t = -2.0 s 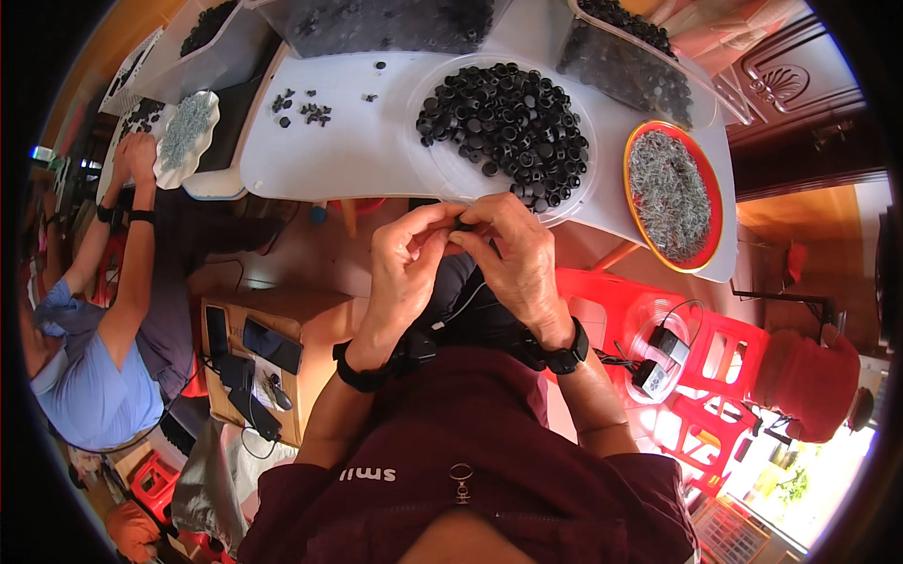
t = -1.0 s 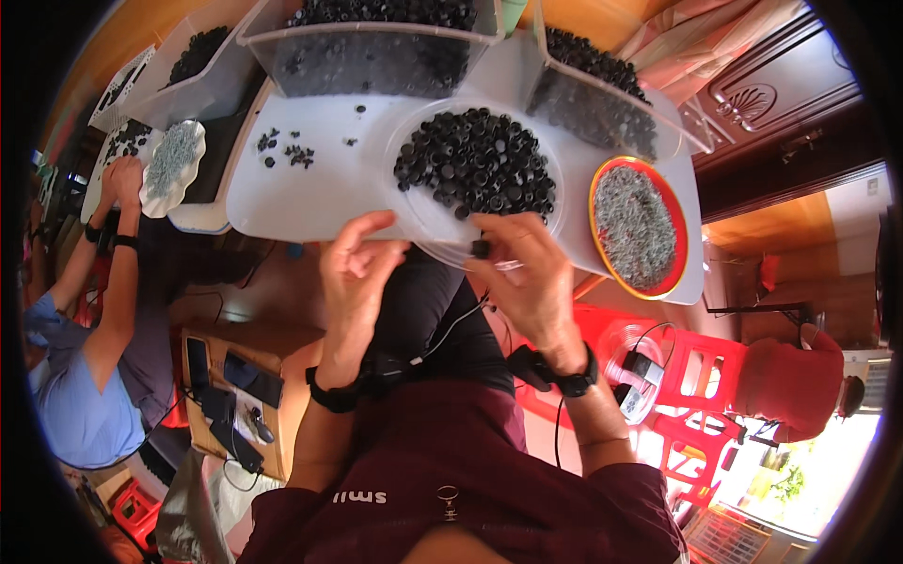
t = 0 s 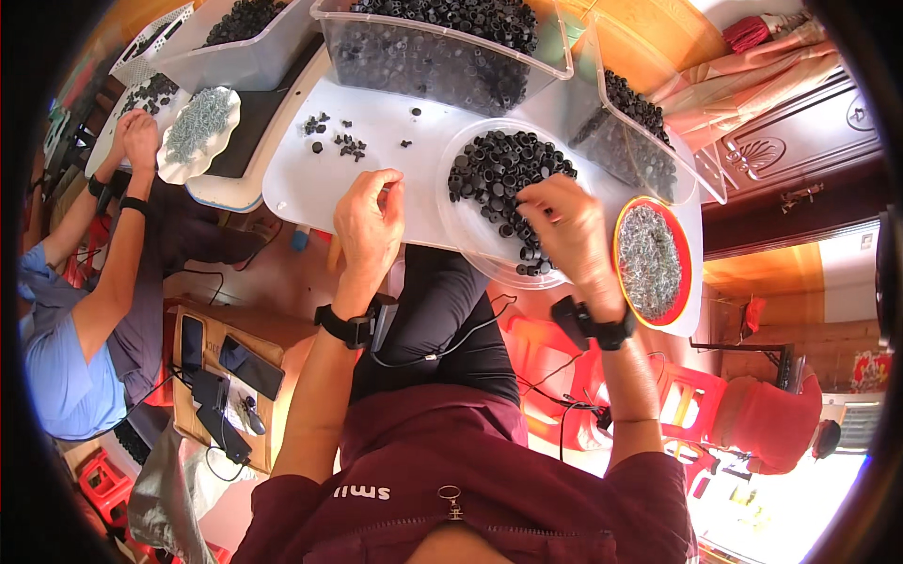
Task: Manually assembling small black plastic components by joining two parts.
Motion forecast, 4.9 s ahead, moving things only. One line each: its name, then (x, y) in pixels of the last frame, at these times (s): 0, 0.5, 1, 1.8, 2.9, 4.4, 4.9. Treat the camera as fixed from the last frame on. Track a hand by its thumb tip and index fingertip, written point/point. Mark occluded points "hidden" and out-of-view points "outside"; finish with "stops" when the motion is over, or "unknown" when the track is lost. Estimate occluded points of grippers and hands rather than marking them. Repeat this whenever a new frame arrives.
small black plastic part: hidden (489, 214) (486, 264) (473, 274) (478, 282) hidden hidden
left hand: (399, 183)/(398, 175) (396, 183)/(397, 174) (476, 260)/(478, 244) (465, 278)/(470, 261) (469, 286)/(476, 271) (648, 259)/(644, 256) (652, 246)/(647, 250)
right hand: (532, 206)/(532, 193) (495, 222)/(494, 209) (495, 277)/(498, 259) (625, 263)/(631, 261) (650, 251)/(652, 245) (664, 261)/(667, 249) (681, 271)/(686, 262)

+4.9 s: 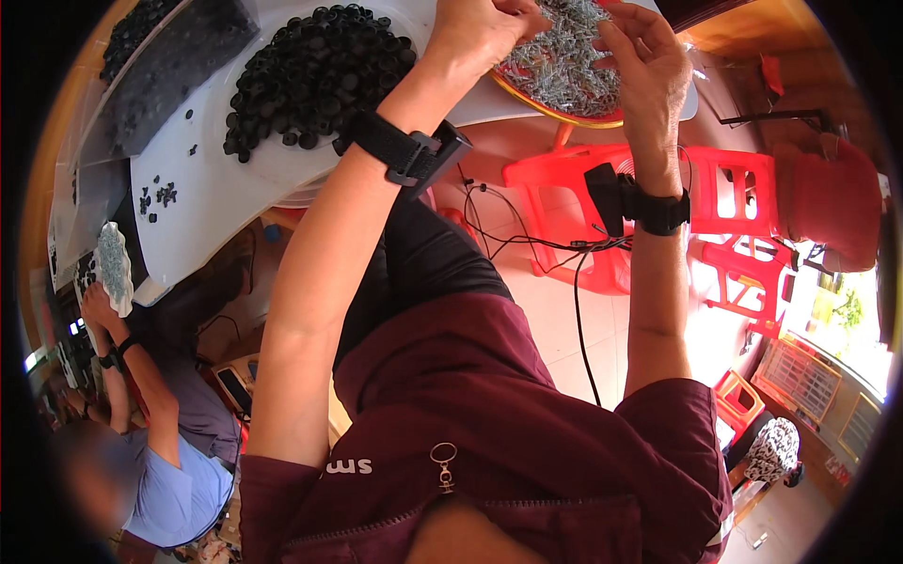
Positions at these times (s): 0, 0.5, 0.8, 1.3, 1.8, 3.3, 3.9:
small black plastic part: hidden (494, 44) (342, 202) (315, 240) (332, 225) (292, 268) (295, 267)
small metal spring: (541, 30) (548, 33) (409, 130) (311, 238) (328, 222) (292, 264) (296, 263)
left hand: (536, 14)/(535, 23) (478, 49)/(479, 31) (328, 212)/(330, 184) (305, 253)/(299, 228) (326, 240)/(319, 217) (291, 276)/(284, 264) (294, 274)/(287, 263)
right hand: (606, 26)/(606, 10) (553, 42)/(551, 26) (430, 140)/(424, 120) (315, 230)/(306, 204) (334, 216)/(325, 205) (654, 222)/(659, 182) (654, 218)/(656, 183)

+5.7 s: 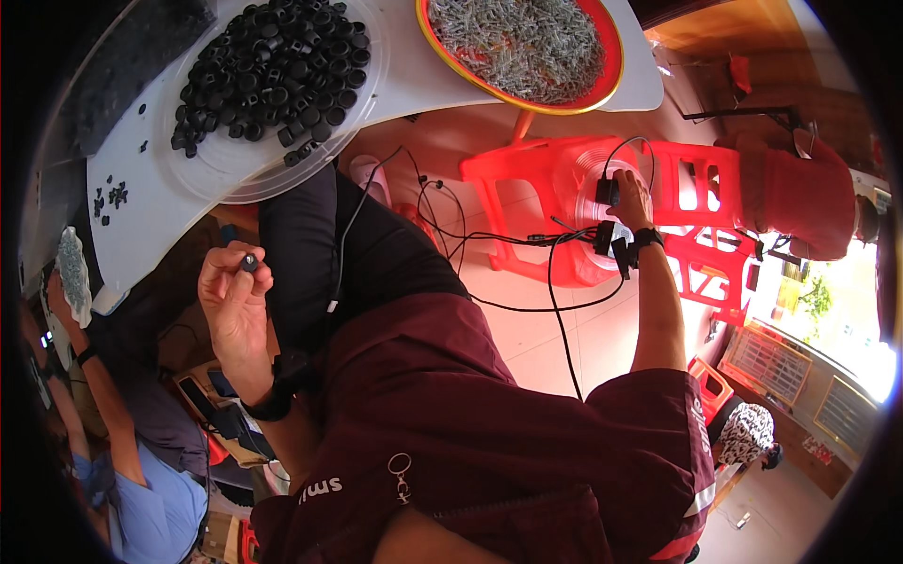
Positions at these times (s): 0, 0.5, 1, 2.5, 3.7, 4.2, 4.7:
small black plastic part: (248, 262) (249, 262) (250, 257) (250, 262) (264, 244) (289, 238) (265, 281)
left hand: (246, 270)/(240, 259) (245, 269)/(240, 258) (248, 266)/(241, 254) (246, 271)/(239, 257) (247, 252)/(253, 239) (243, 153)/(234, 137) (266, 134)/(251, 124)
right hand: (611, 210)/(615, 179) (610, 209)/(618, 178) (611, 212)/(615, 178) (580, 211)/(579, 195) (275, 252)/(246, 230) (296, 248)/(273, 220) (286, 285)/(264, 268)

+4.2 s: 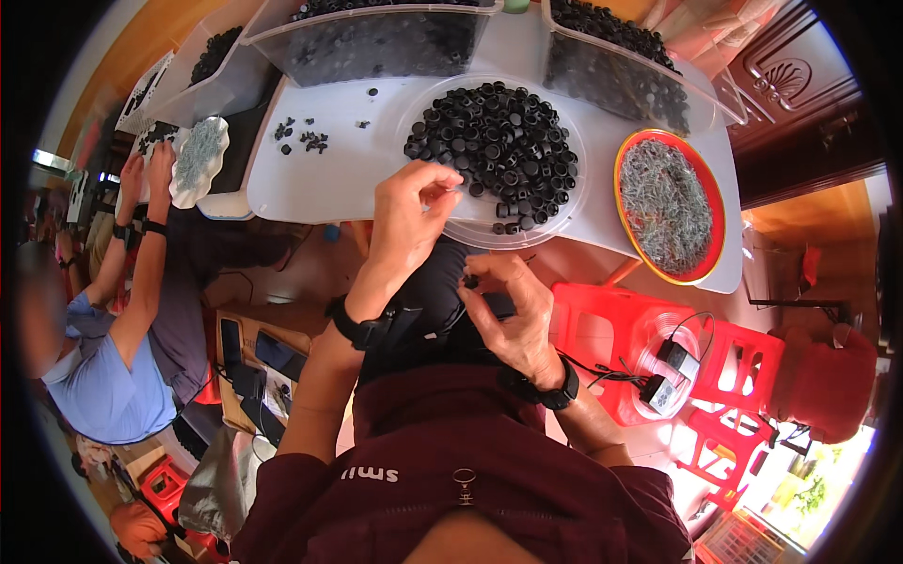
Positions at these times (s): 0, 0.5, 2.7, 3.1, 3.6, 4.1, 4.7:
small black plastic part: (471, 281) (436, 298) (468, 274) (428, 270) hidden hidden hidden
black plastic cap: hidden (463, 185) (461, 269) hidden hidden hidden hidden
left hand: (453, 194)/(453, 179) (474, 193)/(470, 178) (448, 276)/(459, 252) (412, 271)/(422, 248) (392, 262)/(405, 242) (356, 260)/(367, 238) (354, 258)/(371, 237)
right hand: (468, 290)/(472, 261) (446, 311)/(445, 290) (477, 285)/(479, 268) (445, 288)/(456, 270) (445, 282)/(456, 275) (428, 303)/(444, 290) (432, 300)/(444, 289)

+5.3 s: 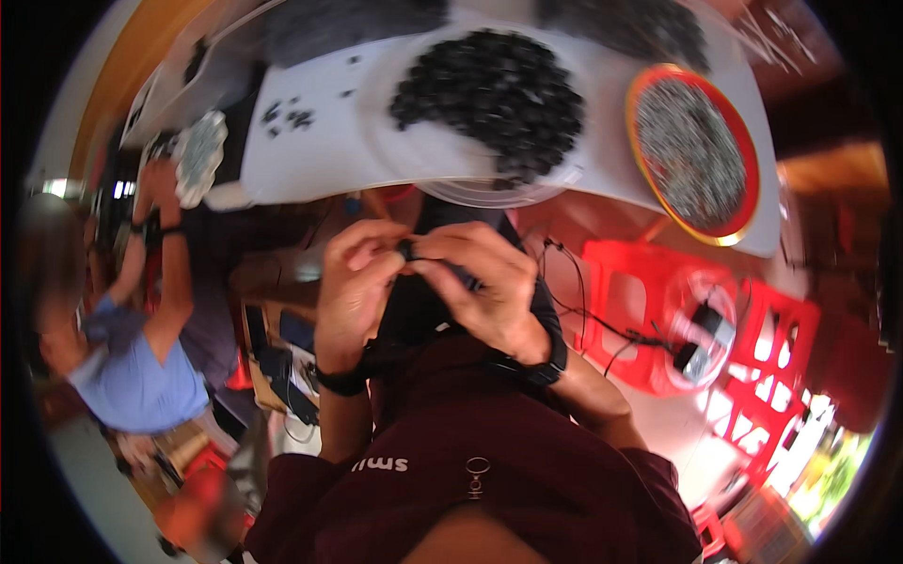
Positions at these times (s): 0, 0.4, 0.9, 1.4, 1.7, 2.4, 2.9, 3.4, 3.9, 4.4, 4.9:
small black plastic part: (406, 250) (405, 252) (406, 248) (415, 247) (419, 246) (424, 246) (431, 235) (449, 229) (520, 71) outside hidden
black plastic cap: hidden (396, 252) (399, 248) (409, 244) (413, 243) (420, 246) hidden hidden hidden hidden hidden
left hand: (396, 257)/(400, 230) (395, 262)/(393, 236) (398, 260)/(395, 233) (405, 258)/(404, 231) (411, 258)/(408, 228) (419, 256)/(425, 236) (418, 240)/(432, 222) (427, 229)/(449, 214) (436, 235)/(446, 208) (417, 238)/(424, 208) (409, 237)/(422, 223)
right hand: (423, 263)/(423, 247) (413, 266)/(416, 251) (419, 263)/(418, 255) (432, 258)/(430, 251) (433, 260)/(434, 251) (433, 257)/(430, 238) (440, 248)/(445, 236) (447, 240)/(451, 220) (446, 230)/(447, 214) outside (472, 137)/(470, 121)

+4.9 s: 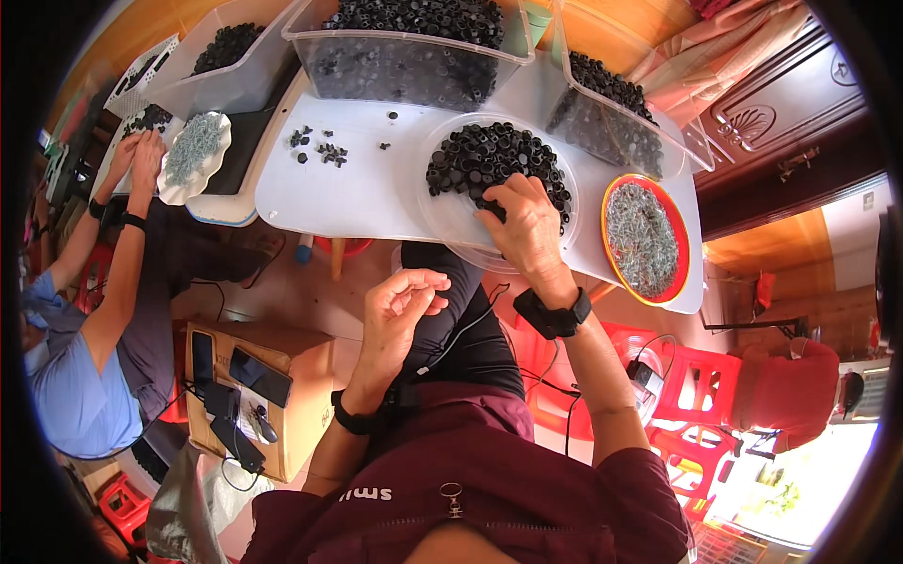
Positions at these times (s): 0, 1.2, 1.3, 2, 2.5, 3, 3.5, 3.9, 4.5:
small black plastic part: (484, 204) (466, 278) (466, 278) (459, 285) (457, 288) (454, 288) (458, 292) stops
small metal spring: hidden hidden hidden hidden hidden (642, 220) (471, 294) (463, 294) (462, 300)
left hand: (432, 287)/(443, 277) (456, 279)/(461, 263) (456, 279)/(462, 264) (449, 283)/(457, 272) (449, 287)/(454, 275) (447, 292)/(451, 276) (446, 297)/(453, 277) (450, 299)/(453, 280) (453, 304)/(455, 285)
right hand: (487, 213)/(490, 199) (592, 243)/(598, 231) (623, 242)/(627, 234) (620, 242)/(625, 237) (632, 237)/(632, 227) (640, 233)/(642, 224) (486, 295)/(486, 282) (475, 297)/(470, 283) (475, 298)/(470, 287)

